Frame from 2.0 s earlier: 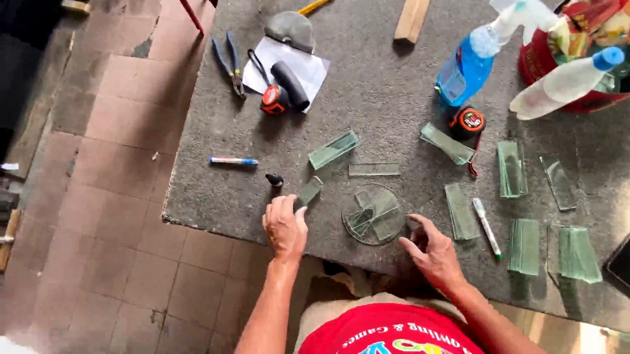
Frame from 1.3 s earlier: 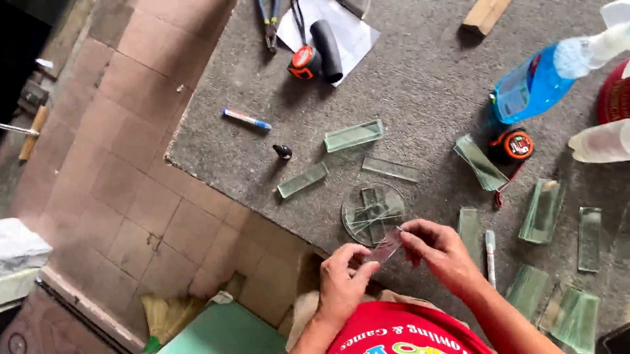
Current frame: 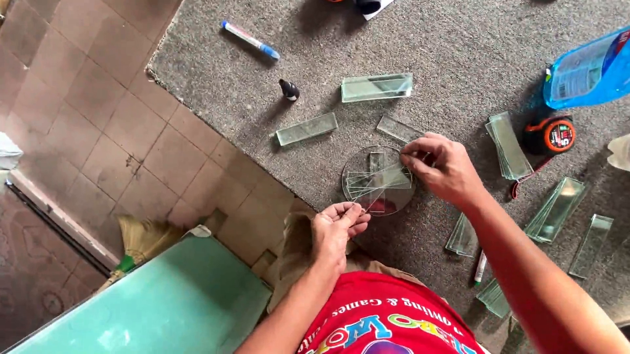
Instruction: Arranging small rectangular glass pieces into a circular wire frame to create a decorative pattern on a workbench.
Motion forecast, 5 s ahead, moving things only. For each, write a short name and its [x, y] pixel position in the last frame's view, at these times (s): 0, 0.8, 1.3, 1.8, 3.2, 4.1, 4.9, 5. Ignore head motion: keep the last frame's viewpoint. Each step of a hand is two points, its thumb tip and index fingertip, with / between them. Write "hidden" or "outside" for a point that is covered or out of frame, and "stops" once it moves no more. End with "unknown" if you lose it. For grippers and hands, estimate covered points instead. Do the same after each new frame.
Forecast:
left hand: [358, 204]/[358, 207] [356, 202]/[344, 201] stops

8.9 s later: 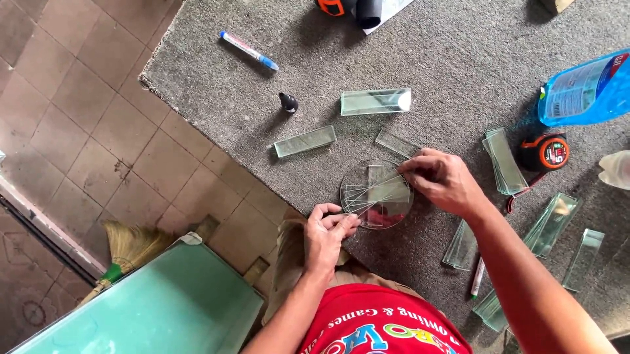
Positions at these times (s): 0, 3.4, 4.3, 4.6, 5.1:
clear rectangular glass strip: [376, 194] [386, 206] [386, 206] [386, 206] hidden
clear rectangular glass strip: [305, 141] [391, 294] [381, 239] [393, 221] [382, 207]
left hand: [355, 216]/[339, 208] [350, 255]/[352, 250] [344, 230]/[347, 222] [362, 233]/[355, 226] [361, 234]/[353, 230]
right hand: [408, 176]/[402, 172] [555, 297]/[535, 274] [415, 239]/[414, 238] [422, 201]/[418, 196] [400, 183]/[399, 179]

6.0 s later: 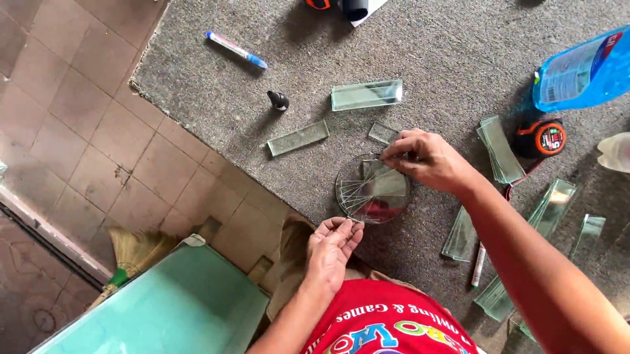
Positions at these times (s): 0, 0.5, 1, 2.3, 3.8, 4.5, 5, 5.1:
left hand: [350, 220]/[347, 220] [349, 221]/[344, 220] [346, 221]/[342, 219] [342, 217]/[340, 217] stops
right hand: [388, 163]/[384, 163] [388, 162]/[381, 161] [400, 160]/[379, 162] stops

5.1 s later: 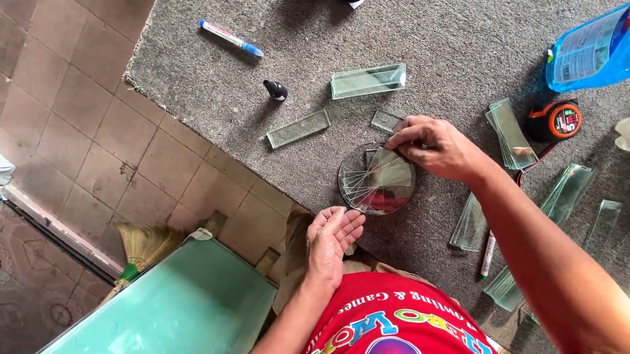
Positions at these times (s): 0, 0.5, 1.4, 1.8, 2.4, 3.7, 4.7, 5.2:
left hand: [341, 208]/[345, 208] [341, 209]/[344, 208] [334, 209]/[338, 208] [335, 208]/[338, 207] [338, 209]/[341, 208] [327, 212]/[327, 207] [322, 178]/[319, 163] [296, 137]/[299, 115]
right hand: [402, 151]/[390, 152] [402, 151]/[388, 153] [401, 147]/[383, 149] [403, 148]/[384, 149] [406, 149]/[386, 151] [431, 143]/[416, 139] [407, 228]/[407, 224] [413, 213]/[411, 228]

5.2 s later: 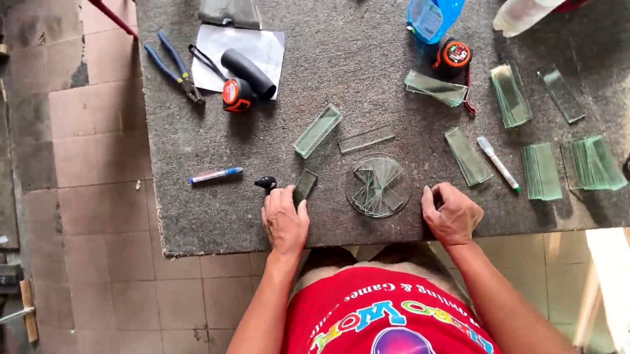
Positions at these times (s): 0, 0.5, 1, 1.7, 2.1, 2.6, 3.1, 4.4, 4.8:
clear rectangular glass strip: [302, 190] [304, 186] [377, 229] [373, 206] [370, 201] [367, 196] [367, 195] [331, 270] [343, 261]
left hand: [303, 203]/[293, 187] [306, 198]/[298, 184] [374, 227]/[371, 226] [348, 193]/[348, 187] [345, 183]/[344, 179] [345, 174]/[347, 172] [344, 173]/[346, 172] [305, 235]/[307, 238] [318, 228]/[320, 231]
right hand: [425, 187]/[433, 199] [425, 187]/[433, 200] [403, 240]/[399, 234] [395, 224]/[390, 232] [392, 218]/[386, 222] [392, 212]/[385, 216] [393, 210]/[390, 213] [355, 292]/[349, 297] [366, 278]/[363, 284]

